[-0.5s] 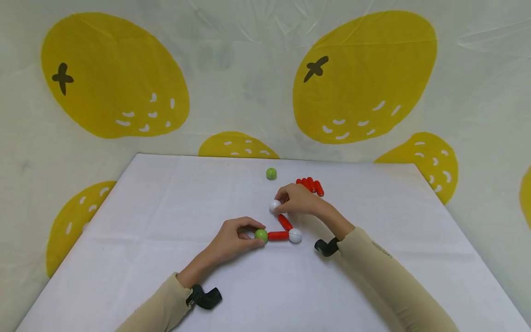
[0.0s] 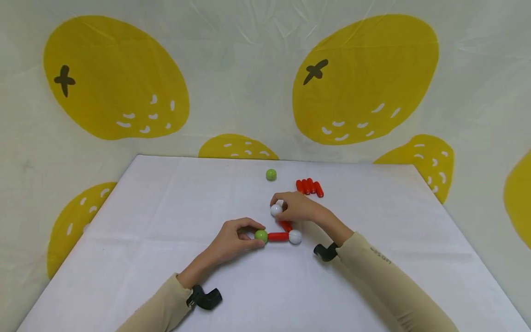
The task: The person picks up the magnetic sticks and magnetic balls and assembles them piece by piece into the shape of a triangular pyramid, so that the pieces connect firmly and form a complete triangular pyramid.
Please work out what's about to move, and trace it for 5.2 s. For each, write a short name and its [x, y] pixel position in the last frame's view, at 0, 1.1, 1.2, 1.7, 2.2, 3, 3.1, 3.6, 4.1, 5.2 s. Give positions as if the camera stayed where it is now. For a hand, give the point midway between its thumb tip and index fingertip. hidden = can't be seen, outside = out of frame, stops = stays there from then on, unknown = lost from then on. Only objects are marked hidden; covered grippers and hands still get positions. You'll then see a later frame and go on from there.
red magnetic stick: [319, 189] [319, 189] [319, 189] [319, 189] [319, 189] [319, 188] [319, 188] [319, 187] [312, 188] [270, 225]
right hand: [278, 214] [274, 220] [275, 219] [278, 219] [282, 213] [299, 194] [310, 187] [322, 188] [313, 184] [278, 220]

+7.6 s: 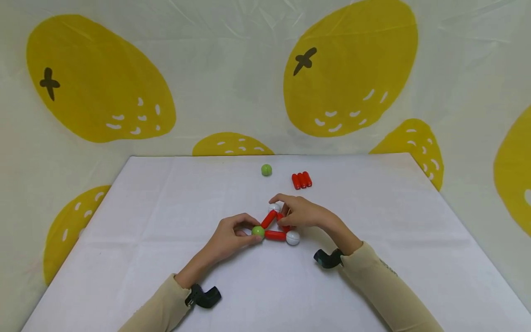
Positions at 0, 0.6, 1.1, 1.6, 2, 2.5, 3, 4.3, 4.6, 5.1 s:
right hand: [279, 215] [278, 215] [277, 215] [276, 215] [276, 215] [279, 214] [283, 209] [320, 169] [317, 171] [312, 174]

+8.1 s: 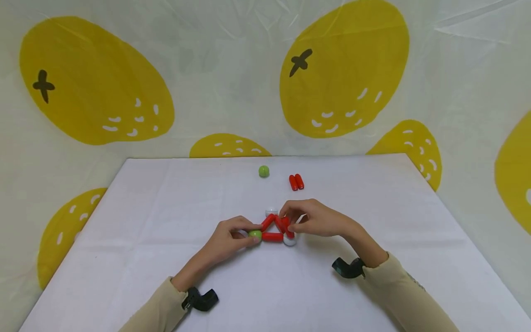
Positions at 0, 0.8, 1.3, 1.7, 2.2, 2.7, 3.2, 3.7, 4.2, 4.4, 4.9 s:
red magnetic stick: [288, 227] [274, 276] [274, 276] [271, 278] [273, 265] [291, 218] [287, 225] stops
right hand: [290, 225] [287, 228] [277, 249] [270, 279] [273, 269] [291, 220] [290, 224] [289, 225] [289, 224] [289, 223] [307, 187]

